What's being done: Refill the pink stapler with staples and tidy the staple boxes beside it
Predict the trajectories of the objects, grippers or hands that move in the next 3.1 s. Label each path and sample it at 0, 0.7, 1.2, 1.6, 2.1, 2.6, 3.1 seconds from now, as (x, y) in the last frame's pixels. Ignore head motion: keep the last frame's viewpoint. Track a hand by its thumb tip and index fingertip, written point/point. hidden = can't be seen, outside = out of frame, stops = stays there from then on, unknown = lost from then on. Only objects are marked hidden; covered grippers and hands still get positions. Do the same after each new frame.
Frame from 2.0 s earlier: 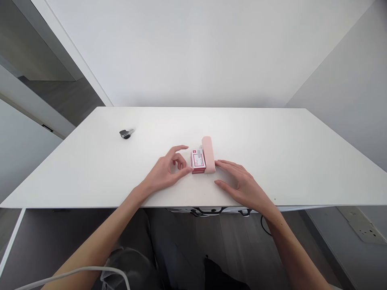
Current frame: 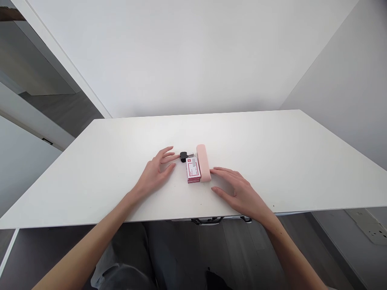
black staple remover: (184, 156) (191, 156) (190, 157) (190, 157) (191, 160) (202, 158) (237, 150)
red and white staple box: (193, 169) (193, 169) (193, 169) (193, 169) (196, 172) (210, 169) (248, 162)
pink stapler: (203, 163) (203, 163) (203, 163) (203, 163) (206, 165) (220, 162) (258, 154)
left hand: (175, 164)/(174, 148) (175, 170)/(180, 152) (134, 162)/(133, 151) (130, 164)/(130, 154) stops
right hand: (215, 187)/(209, 172) (215, 187)/(210, 172) (222, 187)/(214, 179) (142, 185)/(152, 163) (159, 164)/(175, 149) (172, 162)/(185, 148) (209, 152)/(217, 141)

